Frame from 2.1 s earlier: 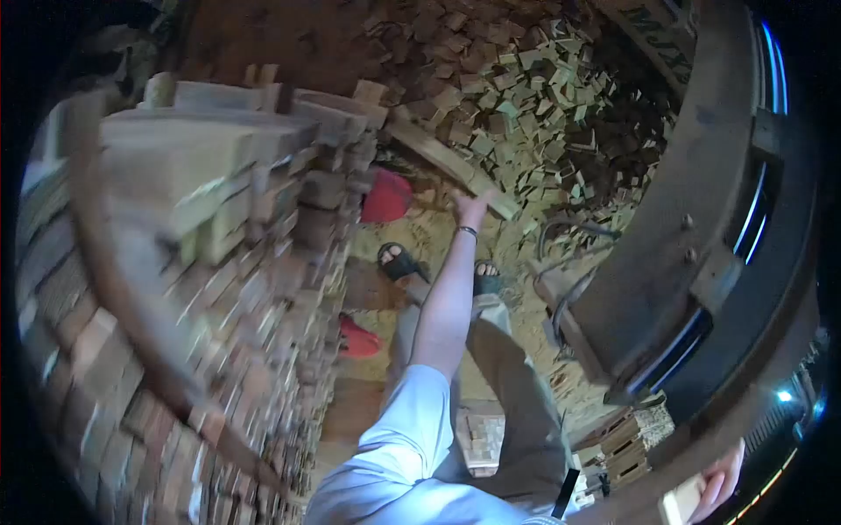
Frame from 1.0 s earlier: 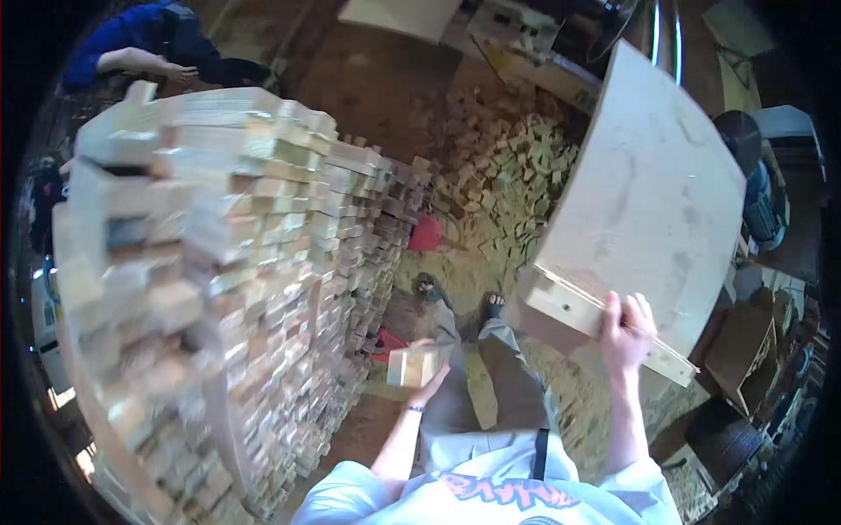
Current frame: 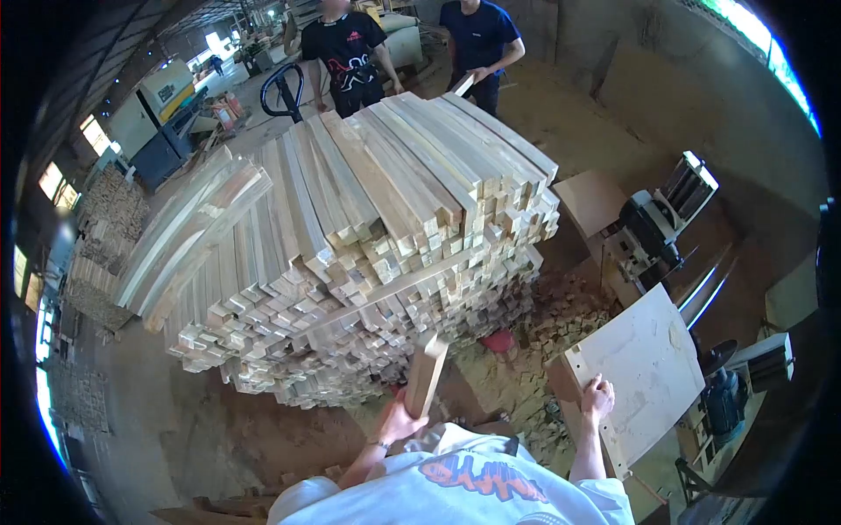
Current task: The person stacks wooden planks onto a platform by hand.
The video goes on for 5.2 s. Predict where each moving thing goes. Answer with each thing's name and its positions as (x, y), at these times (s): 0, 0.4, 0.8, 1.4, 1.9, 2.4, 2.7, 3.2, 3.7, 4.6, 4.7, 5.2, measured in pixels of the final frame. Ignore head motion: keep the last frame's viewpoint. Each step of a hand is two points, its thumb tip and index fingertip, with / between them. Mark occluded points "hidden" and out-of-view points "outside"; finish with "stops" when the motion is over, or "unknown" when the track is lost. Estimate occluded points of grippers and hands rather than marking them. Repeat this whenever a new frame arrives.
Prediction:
single wooden plank: (424, 375) (389, 219) (365, 159) hidden hidden (364, 168) (373, 167) hidden hidden hidden hidden hidden
bunch of brown wooden planks: hidden hidden hidden hidden hidden hidden hidden (398, 176) (381, 171) (399, 173) (405, 182) (404, 179)
bunch of pale wooden planks: (177, 223) (177, 223) (177, 223) (177, 223) (177, 223) (177, 223) (177, 223) (177, 223) (191, 215) (234, 194) (203, 229) (203, 229)
left hand: (428, 415)/(411, 388) (411, 161)/(378, 151) (384, 138)/(381, 138) (359, 147)/(347, 147) (361, 148)/(347, 148) (366, 160)/(351, 173) (366, 164)/(348, 167) (431, 230)/(401, 196) (161, 284)/(122, 266) (224, 247)/(195, 227) (227, 254)/(195, 230) (197, 245)/(171, 220)
right hand: (598, 376)/(595, 390) (576, 390)/(575, 403) (497, 463)/(501, 457) (531, 432)/(527, 437) (537, 420)/(534, 424) (535, 427)/(534, 431) (520, 432)/(521, 436) (460, 417)/(457, 415) (388, 215)/(413, 188) (417, 205)/(423, 165) (430, 221)/(439, 169) (408, 206)/(438, 157)

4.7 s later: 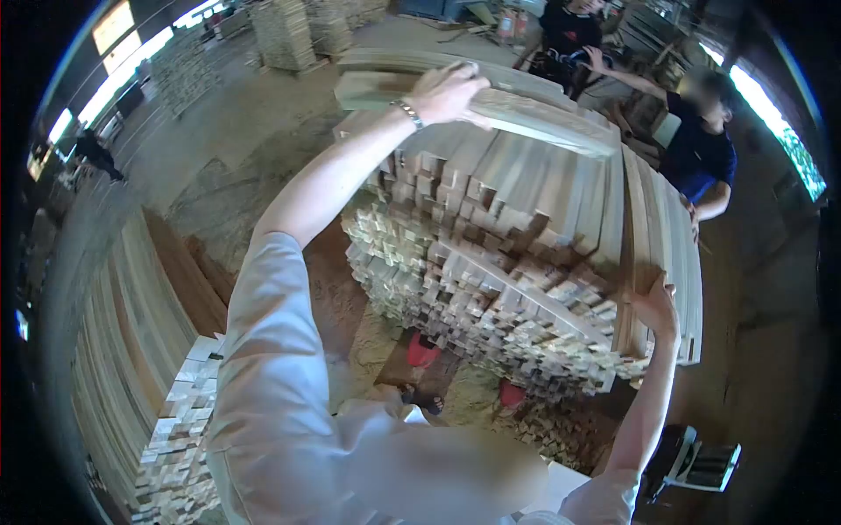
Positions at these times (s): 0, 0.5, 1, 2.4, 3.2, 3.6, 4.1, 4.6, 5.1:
bunch of brown wooden planks: (644, 256) (643, 252) (639, 252) outside (513, 523) stops
bunch of pale wooden planks: (467, 85) (460, 81) (483, 81) outside outside stops
left hand: (488, 132)/(479, 82) (460, 91)/(460, 50) (444, 101)/(453, 60) (574, 521)/outside (564, 460)/(562, 454) (568, 464)/(565, 458) (569, 467)/(564, 462) (581, 475)/(573, 466) (566, 463)/(562, 460)
right hand: (626, 298)/(663, 274) (624, 270)/(670, 266) (625, 266)/(660, 274) outside outside outside outside outside outside

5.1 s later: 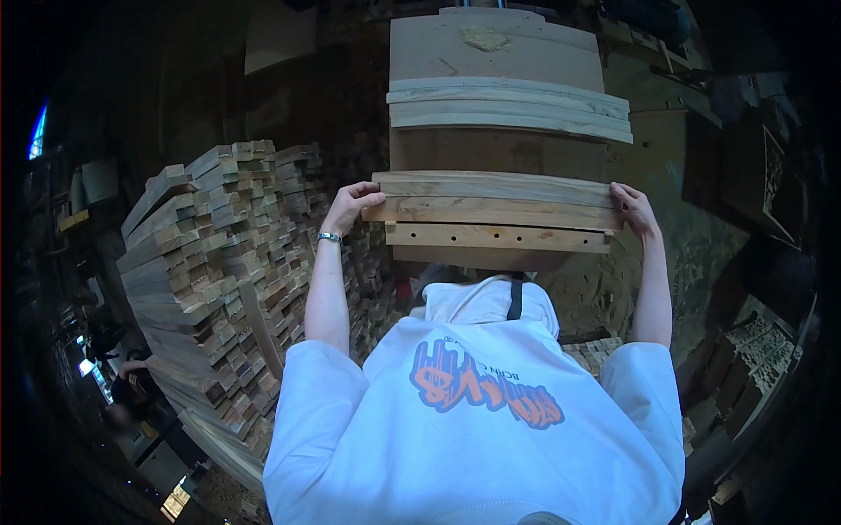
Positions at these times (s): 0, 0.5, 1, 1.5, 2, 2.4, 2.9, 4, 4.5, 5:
bunch of pale wooden planks: (509, 106) (507, 108) (502, 161) (501, 144) (490, 148) (501, 150) stops
single grey-brown wooden plank: hidden hidden hidden hidden hidden (242, 486) (218, 454) (511, 94) (504, 120) (501, 120)
left hand: (380, 193)/(383, 189) (379, 120)/(385, 122) (380, 165)/(380, 158) (381, 118)/(385, 119) (368, 140)/(354, 134) (220, 466)/(213, 475) (229, 453)/(207, 457) (393, 99)/(377, 87) (377, 121)/(379, 119) (376, 121)/(383, 117)
right hand: (613, 185)/(606, 188) (621, 128)/(614, 136) (613, 170)/(606, 169) (612, 133)/(607, 139) (611, 155)/(602, 159) (612, 143)/(611, 140) (607, 134)/(618, 128) (615, 116)/(614, 108) (615, 133)/(606, 140) (613, 138)/(606, 139)

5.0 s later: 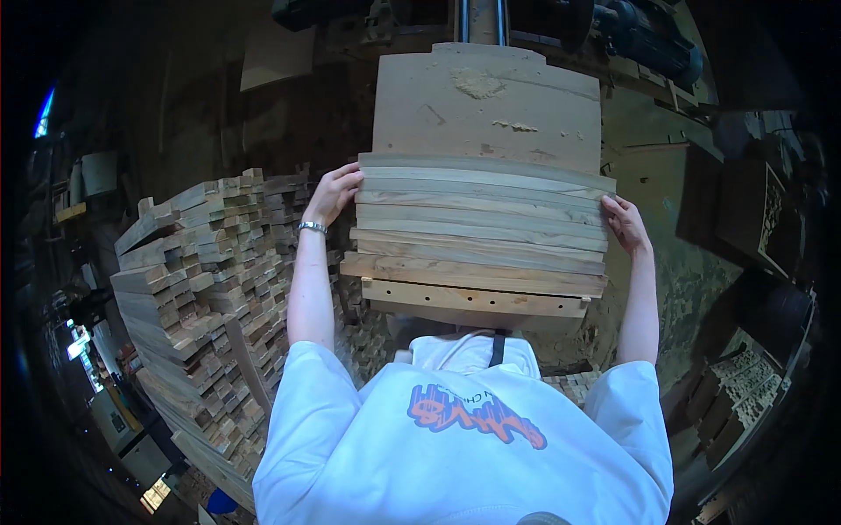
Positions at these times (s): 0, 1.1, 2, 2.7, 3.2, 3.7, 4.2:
sliding wooden saw platform: (484, 164) (486, 91) outside outside outside (466, 107) (466, 107)
bunch of brown wooden planks: (476, 262) (483, 173) (486, 12) outside (488, 35) (486, 191) (483, 243)
bunch of pale wooden planks: (481, 213) (488, 130) outside outside (486, 2) (490, 142) (478, 165)
single grey-brown wooden plank: (486, 176) (491, 94) outside outside outside (491, 107) (478, 136)
left hand: (358, 170)/(366, 164) (504, 89)/(497, 73) outside outside outside (515, 147)/(517, 104) (476, 204)/(499, 126)
right hand: (604, 198)/(598, 196) (460, 192)/(485, 160) (468, 10)/outside outside (464, 33)/(489, 8) (491, 194)/(525, 165) (508, 234)/(527, 187)

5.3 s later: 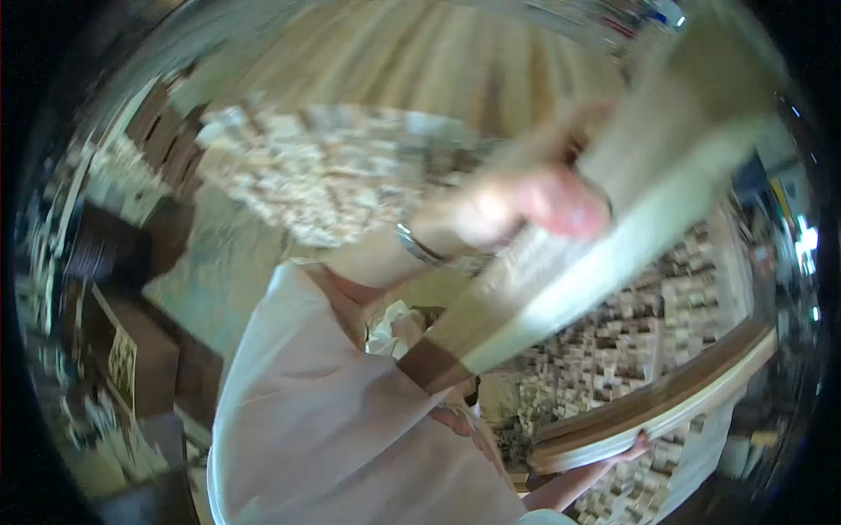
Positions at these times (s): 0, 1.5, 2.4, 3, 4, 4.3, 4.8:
bunch of brown wooden planks: (664, 407) (357, 25) (261, 64) hidden hidden hidden hidden
bunch of pale wooden planks: (591, 223) (273, 71) (273, 71) hidden hidden hidden hidden
thick bunch of wooden planks: hidden hidden hidden hidden (728, 395) (726, 397) (703, 421)
left hand: (578, 202)/(607, 95) (252, 44)/(261, 45) (236, 41)/(245, 48) (239, 96)/(242, 82) (724, 273)/(747, 272) (725, 274)/(746, 273) (727, 280)/(749, 281)
right hand: (639, 429)/(651, 414) outside/(372, 0) (242, 89)/(251, 57) (221, 116)/(232, 82) (718, 373)/(719, 413) (705, 404)/(715, 436) (692, 417)/(702, 449)

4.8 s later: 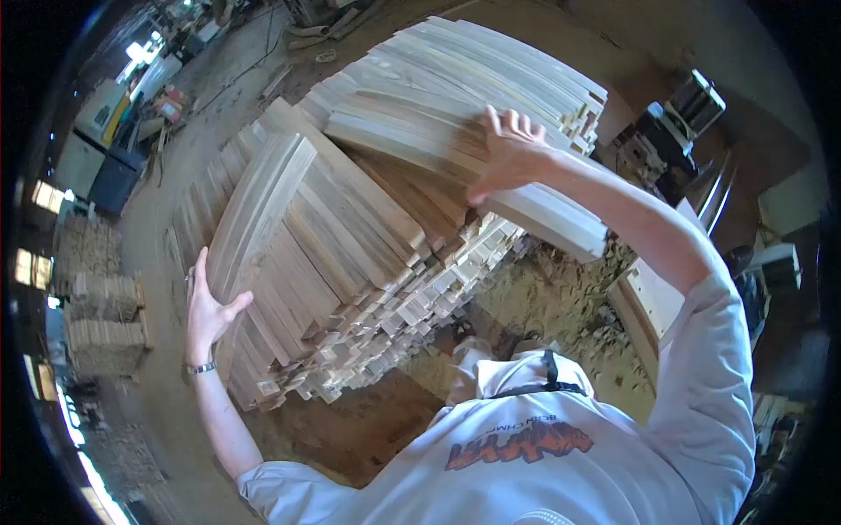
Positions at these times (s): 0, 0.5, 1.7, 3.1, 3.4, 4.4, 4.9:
thick bunch of wooden planks: (467, 164) (618, 291) (704, 317) (667, 315) stops
small bunch of grey wooden planks: (252, 230) (254, 195) (687, 289) (676, 297) stops
left hand: (245, 299)/(201, 248) (258, 281)/(209, 223) (693, 299)/(711, 283) (642, 248)/(635, 248) (643, 246)/(636, 247) (657, 237)/(649, 234) (661, 227)/(654, 229)
right hand: (476, 196)/(492, 113) (642, 342)/(625, 269) (694, 335)/(707, 322) (701, 363)/(693, 363) (698, 359)/(691, 358) (702, 349)/(695, 350) (716, 343)/(708, 341)

